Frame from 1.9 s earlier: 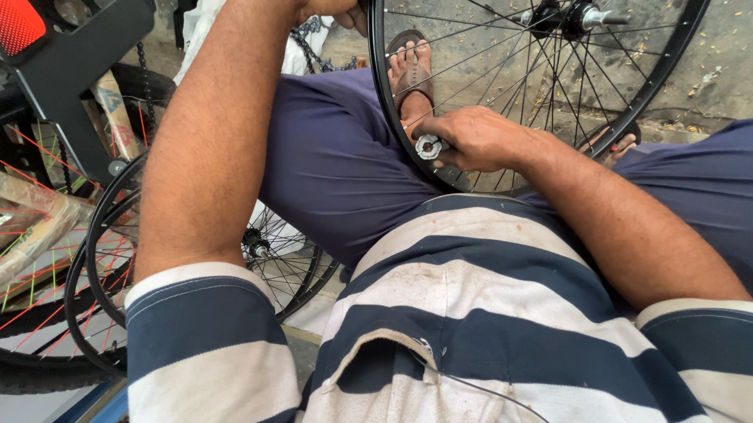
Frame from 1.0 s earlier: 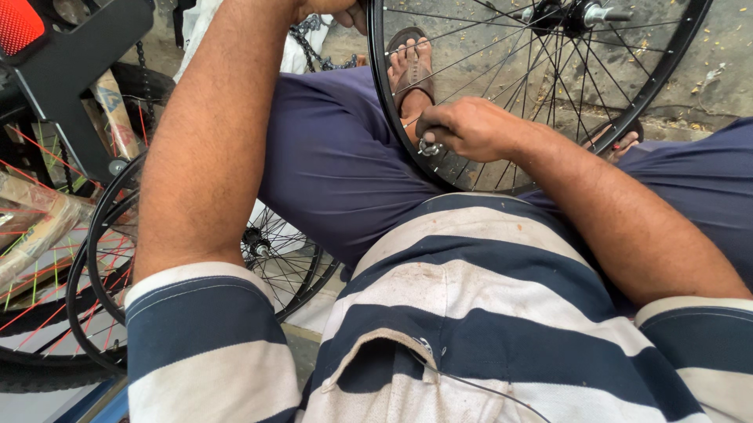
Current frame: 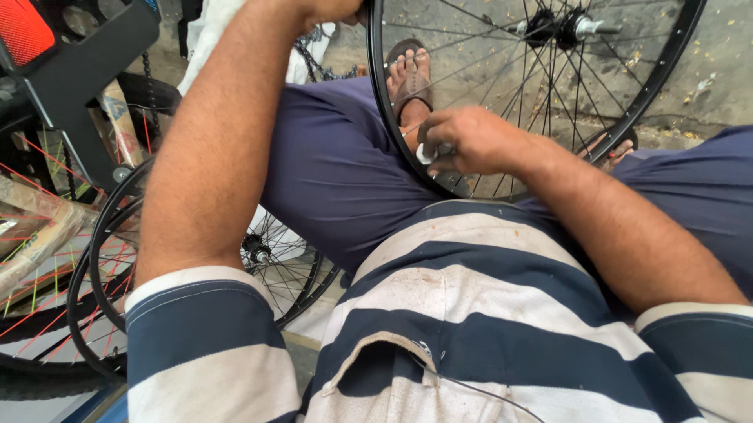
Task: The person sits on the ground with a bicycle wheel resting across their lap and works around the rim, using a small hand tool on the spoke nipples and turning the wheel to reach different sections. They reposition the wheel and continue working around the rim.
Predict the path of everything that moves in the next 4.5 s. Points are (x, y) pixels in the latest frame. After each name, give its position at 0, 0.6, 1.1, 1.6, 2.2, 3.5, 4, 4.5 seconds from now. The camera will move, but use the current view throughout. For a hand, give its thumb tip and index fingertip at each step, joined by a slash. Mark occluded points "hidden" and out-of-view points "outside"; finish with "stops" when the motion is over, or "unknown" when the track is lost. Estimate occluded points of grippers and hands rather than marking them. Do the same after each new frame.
round silver spoke wrench: (427, 153) (436, 96) (412, 117) stops
left hand: outside/(364, 11) outside/(387, 0) (401, 3)/(388, 27) (400, 1)/(391, 26) (397, 0)/(387, 23) (396, 3)/(384, 23) outside/(389, 19) (397, 1)/(391, 12)
right hand: (432, 171)/(427, 155) (441, 114)/(439, 100) (425, 129)/(420, 120) (417, 129)/(424, 106) (405, 146)/(400, 120) (422, 141)/(406, 98) (419, 132)/(417, 106) (419, 125)/(405, 102)

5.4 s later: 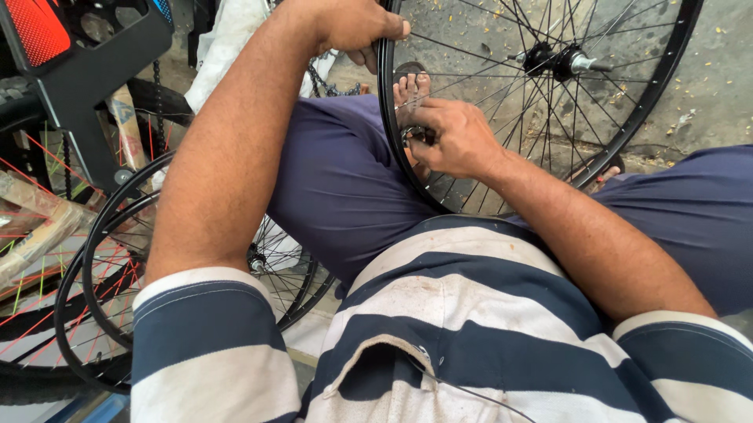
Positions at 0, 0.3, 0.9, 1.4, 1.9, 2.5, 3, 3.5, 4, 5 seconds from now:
round silver spoke wrench: (415, 136) (412, 136) (436, 161) (412, 129) (412, 131) (414, 131) (412, 132) (413, 131) (416, 137) (426, 166)
left hand: (407, 27)/(396, 46) (408, 15)/(393, 27) (409, 38)/(393, 35) outside/(402, 17) outside/(396, 14) outside/(402, 4) outside/(395, 30) outside/(396, 32) (411, 2)/(401, 41) (415, 3)/(400, 23)
right hand: (412, 145)/(402, 126) (418, 145)/(404, 128) (436, 171)/(437, 160) (414, 131)/(407, 114) (416, 153)/(407, 113) (423, 148)/(425, 119) (420, 145)/(416, 132) (414, 137)/(414, 119) (422, 143)/(421, 124) (432, 165)/(426, 159)

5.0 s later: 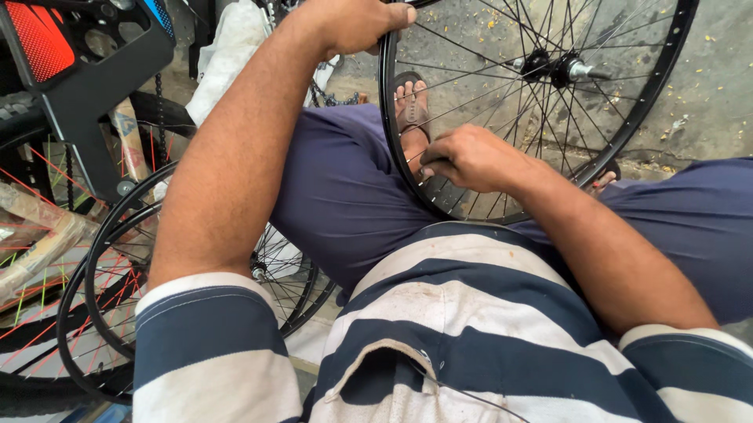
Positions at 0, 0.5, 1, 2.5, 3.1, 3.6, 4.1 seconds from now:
round silver spoke wrench: (425, 173) (408, 139) (409, 136) (412, 136) (411, 134) (413, 136) (418, 171)
right hand: (431, 172)/(425, 166) (411, 132)/(410, 124) (411, 153)/(408, 142) (424, 155)/(404, 129) (414, 144)/(409, 126) (410, 141)/(405, 123) (423, 175)/(414, 164)

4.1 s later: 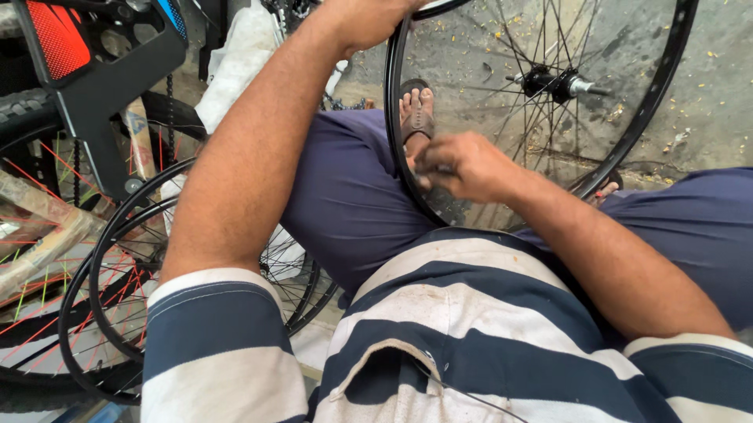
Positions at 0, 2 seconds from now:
round silver spoke wrench: (424, 176) (423, 161)
right hand: (429, 181)/(420, 170) (425, 177)/(418, 152)

